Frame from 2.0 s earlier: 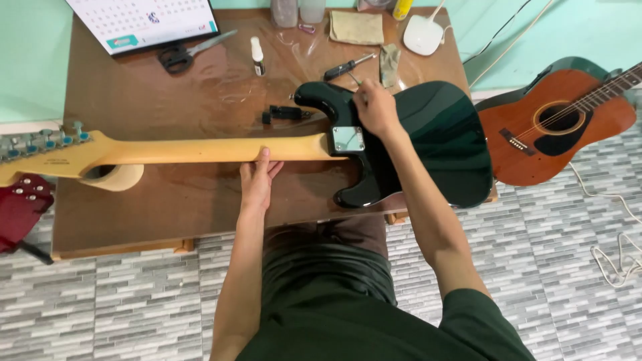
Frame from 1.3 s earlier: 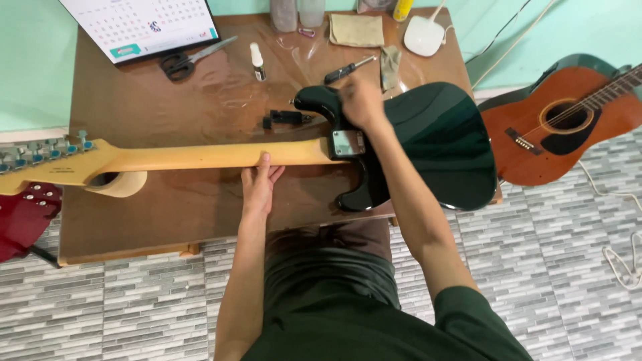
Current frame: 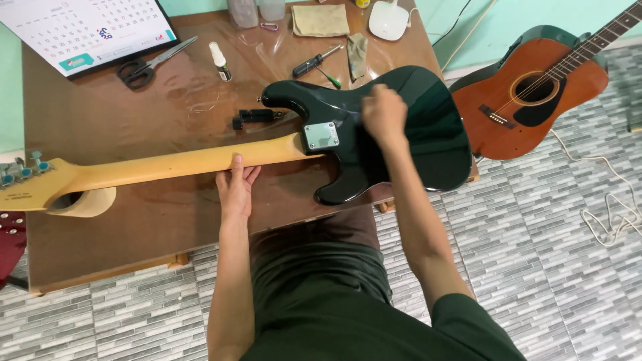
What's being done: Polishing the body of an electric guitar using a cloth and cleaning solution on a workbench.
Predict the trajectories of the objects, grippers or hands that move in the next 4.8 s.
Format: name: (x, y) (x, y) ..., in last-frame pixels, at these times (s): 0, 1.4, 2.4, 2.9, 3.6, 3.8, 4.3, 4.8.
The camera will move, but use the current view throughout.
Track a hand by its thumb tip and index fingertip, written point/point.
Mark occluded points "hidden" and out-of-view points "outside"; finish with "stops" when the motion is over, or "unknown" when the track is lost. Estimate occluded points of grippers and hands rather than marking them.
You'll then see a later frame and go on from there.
grey polishing cloth: hidden hidden hidden (349, 138) (321, 135) (286, 168) (298, 191) (315, 193)
left hand: (237, 155)/(232, 153) (237, 156)/(234, 153) (239, 157)/(237, 152) (239, 156)/(237, 151) (240, 155)/(236, 151) (256, 182)/(253, 178) (298, 194)/(293, 192) (334, 205)/(317, 200)
right hand: (368, 101)/(374, 101) (328, 141)/(334, 139) (388, 83)/(385, 83) (351, 145)/(352, 147) (325, 130)/(322, 127) (295, 163)/(288, 165) (321, 172)/(310, 174) (347, 145)/(327, 184)

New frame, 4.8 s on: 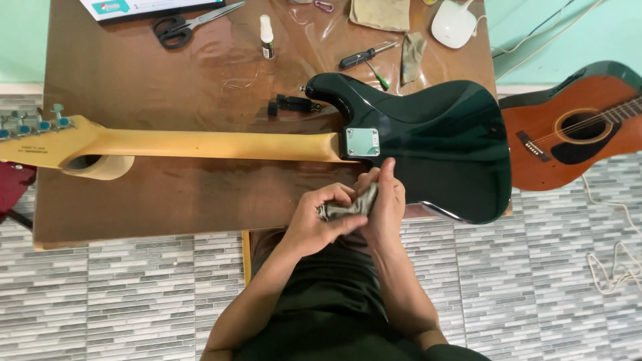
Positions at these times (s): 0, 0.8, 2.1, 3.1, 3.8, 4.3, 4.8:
grey polishing cloth: (351, 206) (327, 203) (334, 188) (371, 134) (398, 128) (427, 122) (429, 127)
left hand: (371, 224)/(352, 214) (313, 169)/(314, 182) (293, 162)/(303, 155) (335, 128)/(345, 106) (365, 103)/(374, 95) (397, 105)/(406, 94) (403, 99)/(414, 95)
right hand: (396, 160)/(364, 196) (356, 214)/(362, 221) (368, 182)/(368, 169) (405, 133)/(412, 122) (442, 139)/(446, 134) (461, 144)/(476, 134) (461, 152)/(461, 146)

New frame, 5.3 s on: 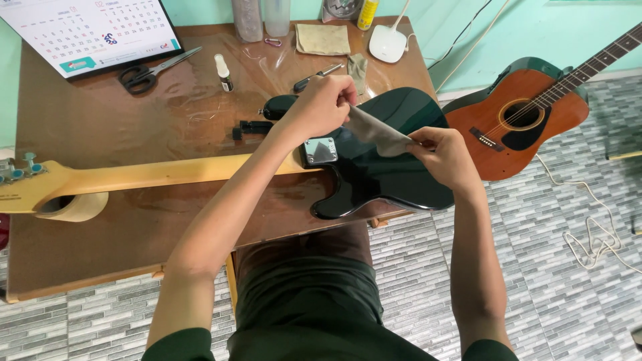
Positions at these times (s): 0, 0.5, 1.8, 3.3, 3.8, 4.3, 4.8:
grey polishing cloth: (378, 132) (369, 126) (359, 153) (405, 119) (441, 159) (437, 165) (437, 154)
left hand: (345, 107)/(355, 108) (337, 116)/(343, 105) (200, 191)/(192, 188) (173, 158)/(182, 170) (172, 155)/(182, 167) (172, 152)/(181, 162) (177, 155)/(181, 165)
right hand: (408, 146)/(404, 138) (406, 144)/(409, 121) (346, 184)/(352, 153) (385, 132)/(400, 114) (410, 172)/(437, 156) (412, 175)/(438, 158) (414, 161)/(442, 145)

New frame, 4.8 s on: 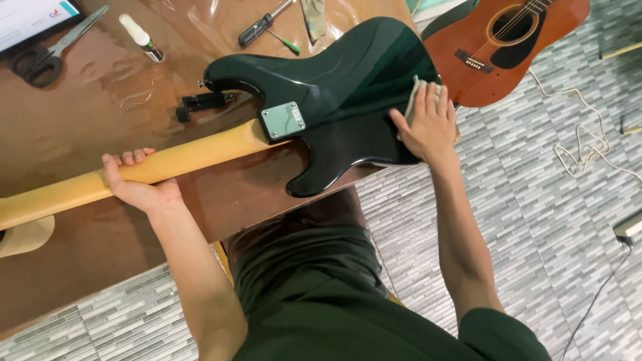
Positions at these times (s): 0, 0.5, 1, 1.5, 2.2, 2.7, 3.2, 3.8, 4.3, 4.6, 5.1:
grey polishing cloth: (418, 97) (351, 110) (348, 91) (306, 99) (254, 58) (320, 51) (312, 79) (321, 83) (265, 69) (278, 89) (378, 55)
right hand: (392, 111)/(423, 84) (359, 90)/(357, 64) (341, 104)/(338, 92) (309, 123)/(295, 95) (262, 74)/(249, 51) (315, 76)/(310, 55) (298, 123)/(295, 84) (312, 119)/(316, 81) (252, 99)/(259, 56) (263, 135)/(266, 84) (347, 77)/(366, 46)

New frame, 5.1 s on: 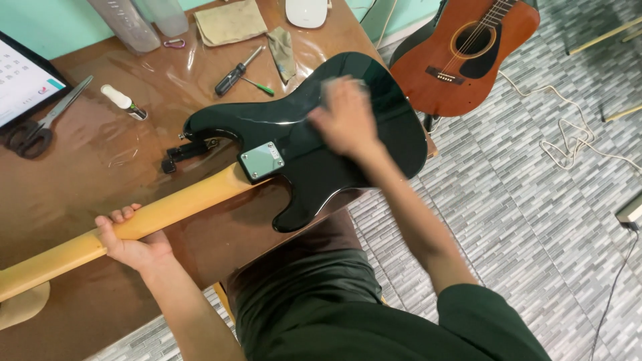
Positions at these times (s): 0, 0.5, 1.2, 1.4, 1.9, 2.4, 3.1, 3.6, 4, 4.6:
dark green electric guitar: (262, 160) (259, 164) (256, 162) (256, 163) (256, 164) (253, 165) (269, 163) (275, 161) (276, 159) (273, 156)
grey polishing cloth: (339, 89) (374, 77) (293, 174) (396, 136) (361, 141) (345, 158) (397, 159) (342, 179) (414, 159) (415, 133)
right hand: (313, 113)/(328, 83) (370, 92)/(365, 74) (277, 220)/(270, 189) (387, 140)/(396, 118) (351, 160)/(359, 132) (341, 179)/(344, 150) (397, 168)/(407, 152) (337, 202)/(342, 171) (407, 174)/(427, 154) (421, 120)/(428, 115)

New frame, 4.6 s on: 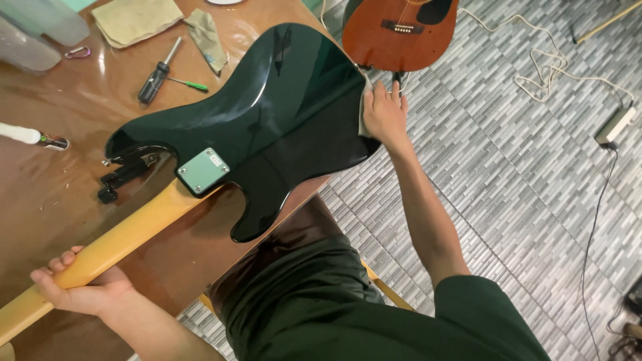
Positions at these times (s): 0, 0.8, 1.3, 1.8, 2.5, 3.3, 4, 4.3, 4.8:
grey polishing cloth: (367, 105) (212, 126) (137, 131) (200, 112) (236, 147) (72, 268) (148, 169) (98, 93) (93, 94)
left hand: (35, 273)/(56, 278) (38, 276)/(54, 280) (46, 277)/(53, 277) (34, 283)/(55, 282) (44, 272)/(48, 276) outside/(32, 326) (68, 323)/(57, 309) (75, 316)/(56, 311) outside/(3, 316)
right hand: (369, 90)/(378, 82) (208, 150)/(203, 116) (138, 158)/(118, 126) (192, 126)/(183, 105) (241, 178)/(227, 147) (58, 332)/(48, 279) (142, 171)/(155, 168) (94, 101)/(90, 73) (348, 63)/(361, 87)

